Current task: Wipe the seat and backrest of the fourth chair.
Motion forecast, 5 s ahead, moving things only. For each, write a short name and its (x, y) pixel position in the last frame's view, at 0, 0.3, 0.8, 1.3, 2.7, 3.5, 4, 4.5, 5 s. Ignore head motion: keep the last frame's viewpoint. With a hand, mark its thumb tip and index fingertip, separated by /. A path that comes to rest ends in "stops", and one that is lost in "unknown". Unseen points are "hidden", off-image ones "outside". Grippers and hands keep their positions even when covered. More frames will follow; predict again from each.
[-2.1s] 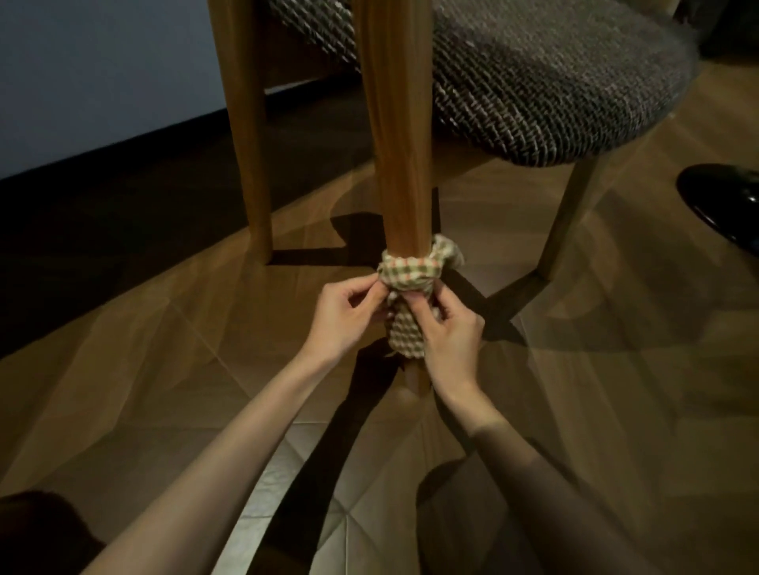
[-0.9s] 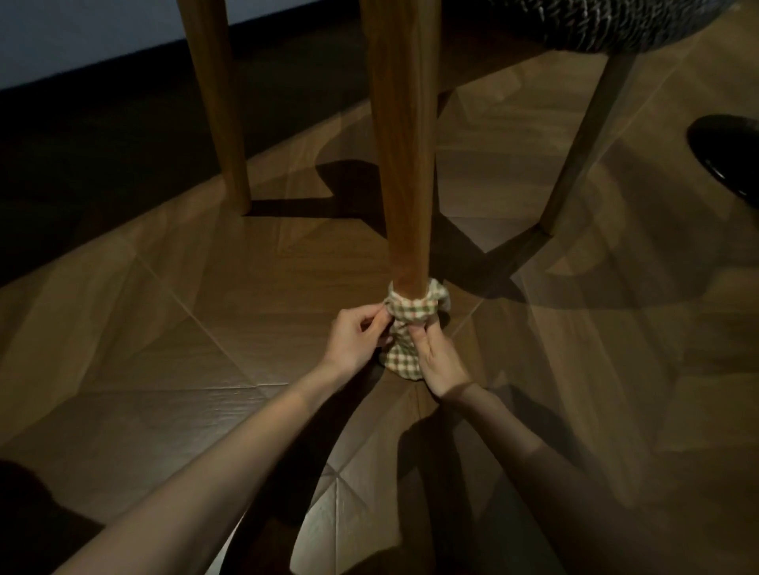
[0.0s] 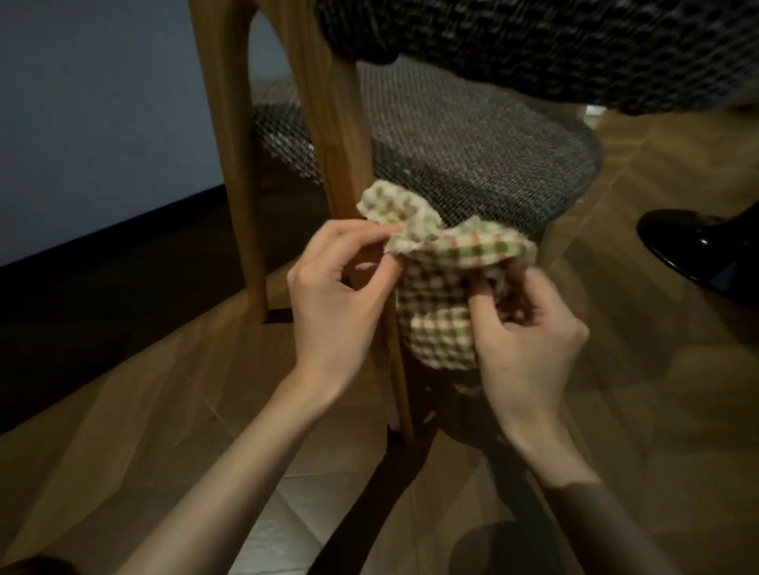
green and cream checkered cloth: (445, 273) (503, 192) (527, 209) (543, 189) (584, 166) (430, 236) (267, 254) hidden hidden
left hand: (394, 246)/(397, 221) (426, 233)/(431, 190) (472, 227)/(471, 168) (500, 203)/(495, 173) (511, 204)/(508, 183) (354, 202)/(350, 190) (201, 275)/(198, 246) unknown
right hand: (479, 280)/(484, 275) (453, 261)/(462, 209) (537, 212)/(529, 203) (540, 182)/(532, 190) (585, 177)/(570, 198) (414, 246)/(408, 268) (243, 252)/(250, 274) unknown

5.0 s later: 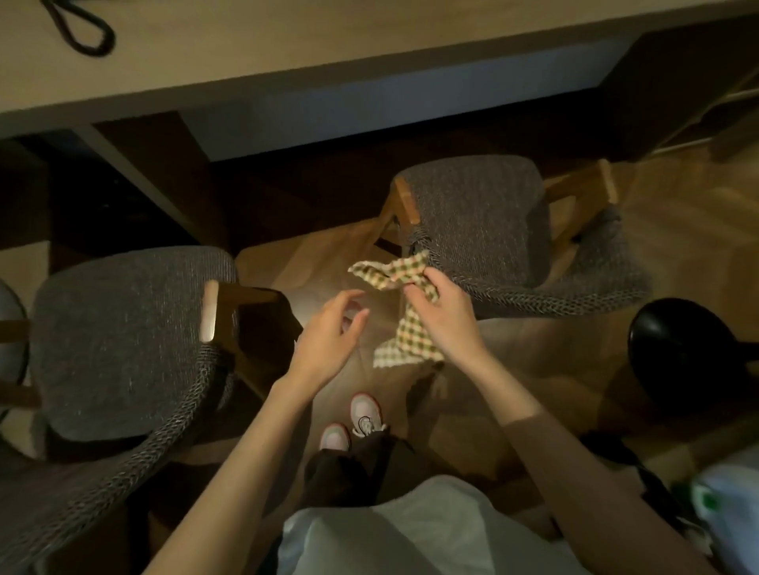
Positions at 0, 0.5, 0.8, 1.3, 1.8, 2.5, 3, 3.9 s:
green and cream checkered cloth: (406, 302) (613, 320) (642, 287) (610, 289) (561, 318) (501, 326) (466, 314) (517, 261)
wooden chair with gray woven upholstery: (486, 231) (486, 231) (486, 231) (474, 236) (440, 255) (408, 245) (388, 237) (360, 233)
left hand: (369, 307)/(366, 288) (509, 321)/(507, 279) (587, 319)/(581, 267) (576, 316)/(555, 288) (524, 351)/(503, 331) (459, 352)/(448, 322) (422, 334)/(416, 304) (488, 278)/(471, 257)
right hand: (408, 284)/(406, 288) (602, 324)/(631, 291) (649, 316)/(658, 260) (627, 297)/(618, 278) (572, 311)/(567, 310) (511, 349)/(489, 318) (470, 331)/(457, 302) (524, 233)/(519, 242)

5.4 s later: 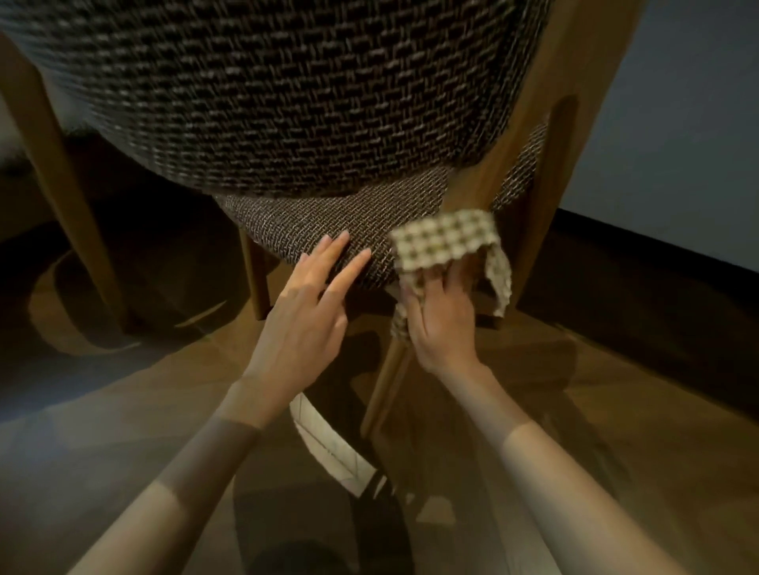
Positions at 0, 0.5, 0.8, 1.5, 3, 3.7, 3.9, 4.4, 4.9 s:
green and cream checkered cloth: (448, 247) (424, 272) (415, 290) (432, 428) (416, 335) (382, 408) (377, 426) (414, 341) (383, 421)
left hand: (339, 301)/(358, 246) (284, 298)/(269, 242) (279, 319)/(262, 265) (425, 455)/(432, 372) (408, 333)/(403, 324) (386, 399)/(377, 382) (379, 413)/(374, 396) (416, 329)/(404, 309) (381, 409)/(382, 393)
right hand: (401, 275)/(413, 245) (318, 259)/(320, 208) (341, 309)/(315, 256) (432, 339)/(424, 283) (443, 310)/(441, 292) (402, 379)/(398, 385) (394, 401)/(390, 404) (446, 312)/(438, 317) (399, 395)/(395, 400)

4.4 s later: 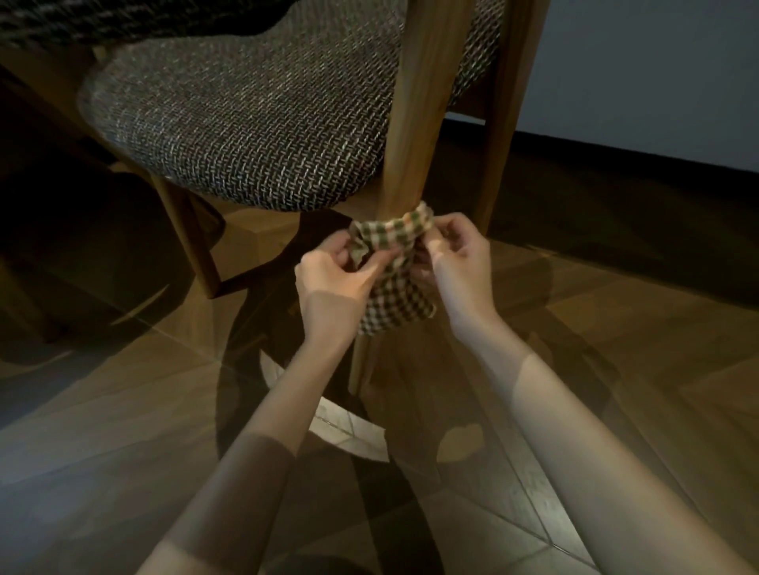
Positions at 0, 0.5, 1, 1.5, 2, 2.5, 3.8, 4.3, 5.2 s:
green and cream checkered cloth: (391, 267) (372, 371) (374, 344) (429, 295) hidden hidden outside outside outside
left hand: (392, 250)/(374, 232) (367, 358)/(365, 342) (366, 329)/(359, 313) (406, 277)/(413, 258) unknown
right hand: (423, 226)/(415, 232) (384, 341)/(381, 347) (397, 309)/(393, 316) (454, 225)/(459, 242) outside unknown

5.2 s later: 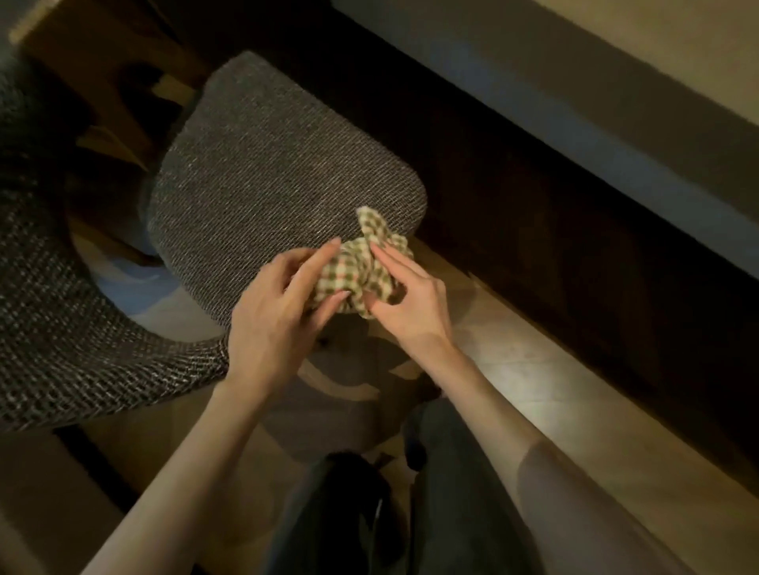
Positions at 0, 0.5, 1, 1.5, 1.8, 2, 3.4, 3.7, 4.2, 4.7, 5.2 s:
green and cream checkered cloth: (359, 267) (362, 269) (376, 272) (387, 272) (393, 269) (386, 271) (403, 295) (402, 345) hidden hidden outside
left hand: (340, 286)/(329, 237) (342, 288)/(324, 240) (335, 309)/(344, 297) (344, 310)/(351, 291) (349, 302)/(353, 279) (356, 299)/(351, 278) (362, 322)/(352, 286) (304, 404)/(299, 345) unknown
right hand: (360, 293)/(374, 242) (360, 285)/(363, 247) (365, 279)/(388, 253) (387, 281)/(405, 253) (385, 277)/(408, 250) (379, 276)/(402, 251) (421, 299)/(409, 274) (422, 345)/(408, 315) unknown

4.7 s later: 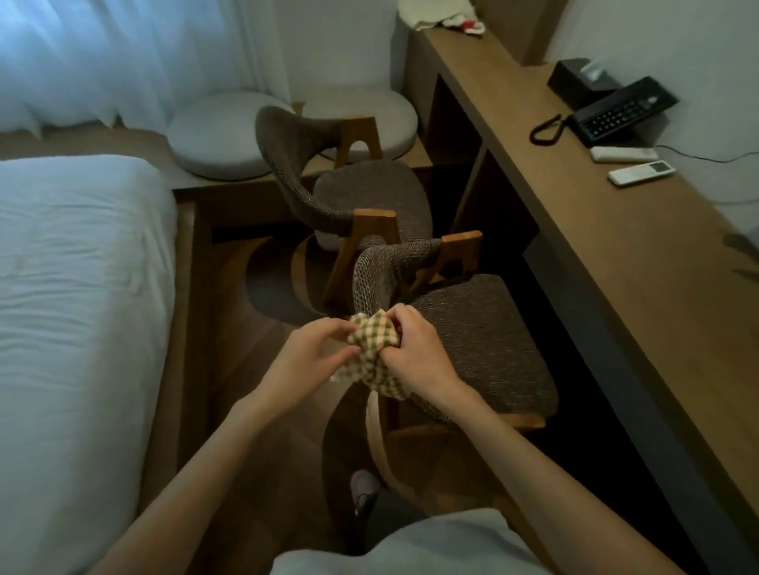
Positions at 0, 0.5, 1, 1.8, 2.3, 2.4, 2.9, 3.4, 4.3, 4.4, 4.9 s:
green and cream checkered cloth: (372, 350) (317, 248) (248, 152) (280, 153) (288, 154) (291, 157) (322, 174) (301, 195) (332, 345) (327, 350) (283, 172)
wooden chair with gray woven upholstery: (463, 338) (463, 338) (463, 338) (463, 338) (463, 338) (463, 338) (463, 338) (463, 338) (426, 317) (421, 310) (327, 175)
wooden chair with gray woven upholstery: (356, 202) (356, 202) (356, 202) (359, 198) (359, 200) (363, 201) (386, 212) stops
left hand: (357, 351)/(364, 323) (287, 235)/(296, 225) (218, 125)/(227, 118) (278, 116)/(285, 106) (287, 123)/(296, 114) (290, 125)/(298, 117) (320, 137)/(324, 130) (312, 150)/(336, 141) (346, 286)/(372, 283) (344, 289)/(370, 287) (278, 173)/(312, 171)
right hand: (377, 343)/(379, 331) (324, 242)/(321, 230) (242, 141)/(254, 128) (254, 134)/(278, 129) (259, 145)/(282, 136) (263, 148)/(287, 140) (302, 164)/(323, 155) (311, 187)/(338, 181) (345, 320)/(373, 325) (343, 325)/(372, 327) (308, 155)/(306, 169)

